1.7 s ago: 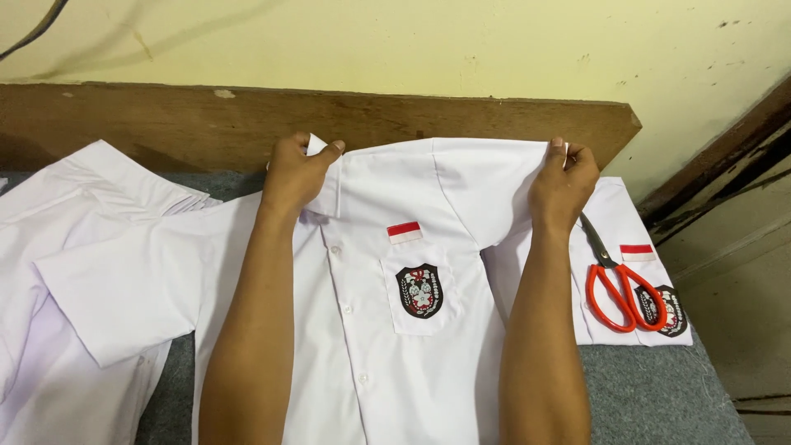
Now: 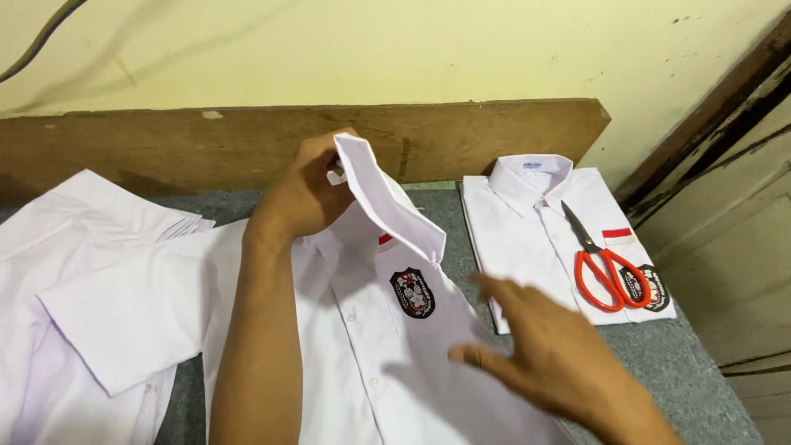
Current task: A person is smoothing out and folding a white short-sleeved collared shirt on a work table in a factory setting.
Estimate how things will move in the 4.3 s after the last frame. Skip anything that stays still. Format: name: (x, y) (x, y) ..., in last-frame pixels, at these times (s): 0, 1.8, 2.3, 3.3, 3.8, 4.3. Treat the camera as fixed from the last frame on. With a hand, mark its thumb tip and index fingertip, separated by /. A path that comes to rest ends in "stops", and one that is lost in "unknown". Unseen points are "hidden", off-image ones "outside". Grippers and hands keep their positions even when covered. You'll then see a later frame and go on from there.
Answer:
white short-sleeved collared shirt: (371, 358) (398, 342) (408, 347) (410, 349) (407, 334) (406, 333)
right hand: (457, 350)/(477, 278) outside/(583, 397) (517, 198)/(514, 185) (517, 213)/(518, 187) (486, 307)/(500, 272) (536, 378)/(537, 315)

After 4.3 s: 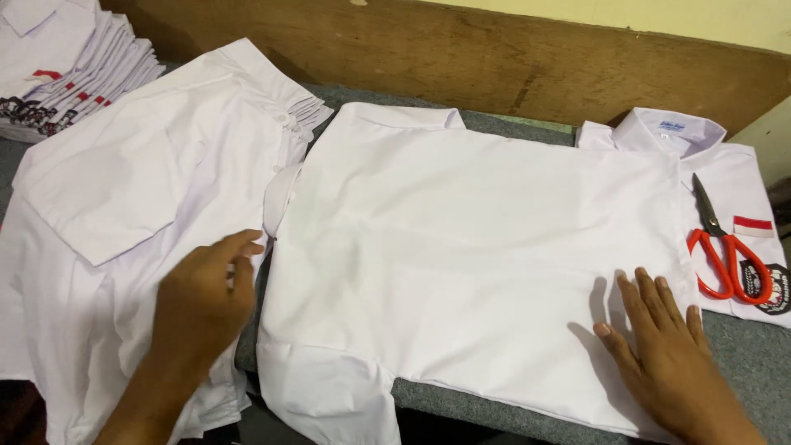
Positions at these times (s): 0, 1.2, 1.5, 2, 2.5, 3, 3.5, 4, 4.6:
right hand: (600, 327)/(621, 274) (556, 361)/(587, 304) (438, 371)/(457, 312) (646, 387)/(673, 342) (564, 322)/(590, 291) (497, 254)/(523, 225) (589, 271)/(617, 245) (508, 174)/(525, 157) (484, 175)/(492, 148)

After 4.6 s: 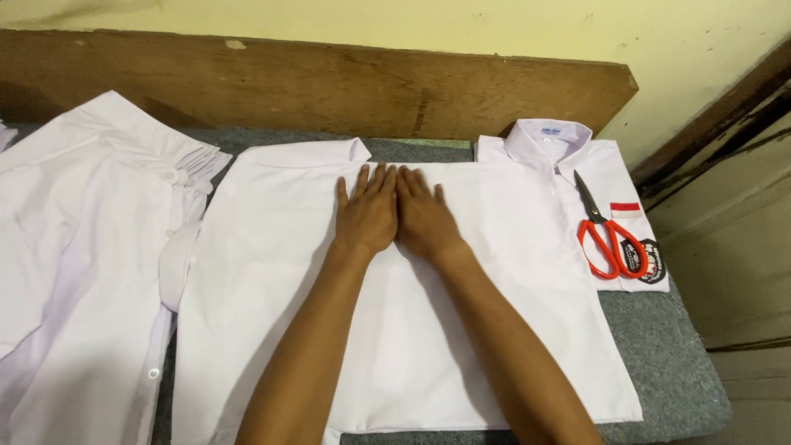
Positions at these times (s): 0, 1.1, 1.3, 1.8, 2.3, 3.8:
left hand: (394, 191)/(387, 164) (286, 178)/(249, 161) (330, 209)/(297, 171) (316, 283)/(301, 249) (290, 330)/(271, 279) (368, 387)/(362, 326)
right hand: (401, 204)/(405, 175) (509, 186)/(519, 175) (496, 211)/(503, 191) (508, 286)/(522, 254) (519, 343)/(533, 293) (440, 370)/(448, 314)

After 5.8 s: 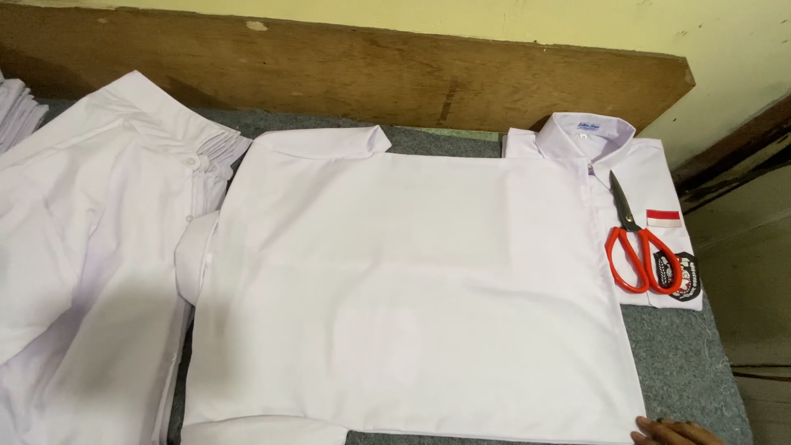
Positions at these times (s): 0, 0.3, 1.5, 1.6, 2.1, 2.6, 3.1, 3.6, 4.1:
white short-sleeved collared shirt: (408, 287) (409, 291) (413, 271) (416, 273) (416, 266) (418, 260) (412, 258) (414, 258) (406, 259)
right hand: outside/(629, 428) (651, 438)/(639, 424) (631, 369)/(631, 361) (631, 367)/(635, 367) (630, 348)/(631, 348) (615, 329)/(621, 321) (411, 395)/(422, 332) (561, 367)/(586, 326) (383, 377)/(381, 327)

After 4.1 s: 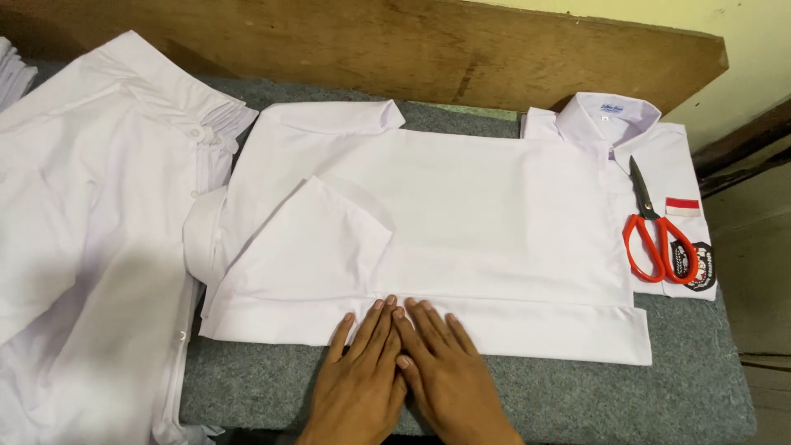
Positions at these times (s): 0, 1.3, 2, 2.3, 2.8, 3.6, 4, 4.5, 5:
white short-sleeved collared shirt: (423, 241) (428, 244) (422, 239) (422, 242) (434, 246) (439, 241) (427, 243) stops
left hand: (407, 367)/(402, 310) (212, 325)/(208, 323) (191, 324)/(190, 321) (196, 332)/(208, 312) (210, 311)/(215, 281) (195, 323)/(200, 334) (204, 326)/(199, 343) (190, 332)/(192, 339) (193, 316)/(150, 296)
right hand: (397, 360)/(396, 310) (361, 214)/(376, 224) (363, 216)/(376, 211) (368, 212)/(375, 207) (372, 205)/(378, 197) (354, 211)/(364, 210) (416, 247)/(424, 258) (495, 304)/(509, 306) (577, 301)/(583, 286)

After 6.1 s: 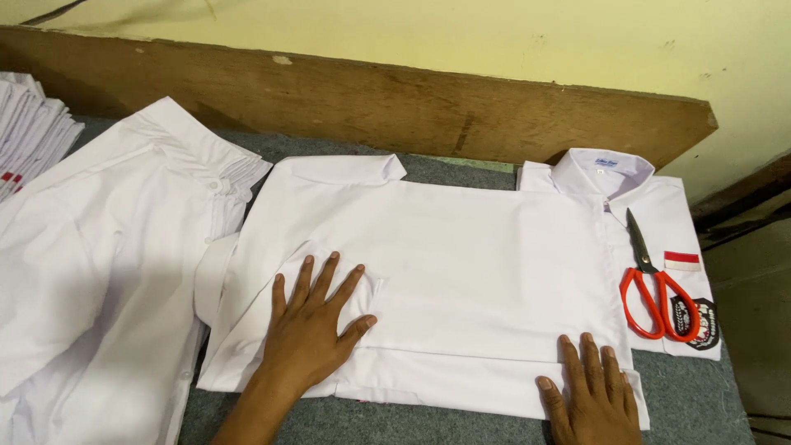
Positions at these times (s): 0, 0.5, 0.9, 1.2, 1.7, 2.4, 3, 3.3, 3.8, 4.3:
white short-sleeved collared shirt: (420, 290) (422, 294) (430, 295) (423, 294) (419, 310) (421, 314) (421, 315) (423, 315) (428, 311) (421, 311)
left hand: (371, 316)/(359, 266) (289, 162)/(276, 152) (289, 161)/(273, 165) (285, 148)/(273, 151) (267, 195)/(257, 202) (264, 270)/(293, 234) (245, 275)/(302, 248) (232, 323)/(290, 309) (233, 274)/(270, 256) (275, 204)/(272, 220)
right hand: (543, 376)/(566, 335) (586, 239)/(580, 217) (564, 211)/(558, 193) (575, 208)/(573, 204) (592, 262)/(582, 247) (592, 279)/(586, 265) (593, 285)/(586, 268) (597, 288)/(587, 268) (597, 268)/(597, 258) (603, 237)/(603, 246)

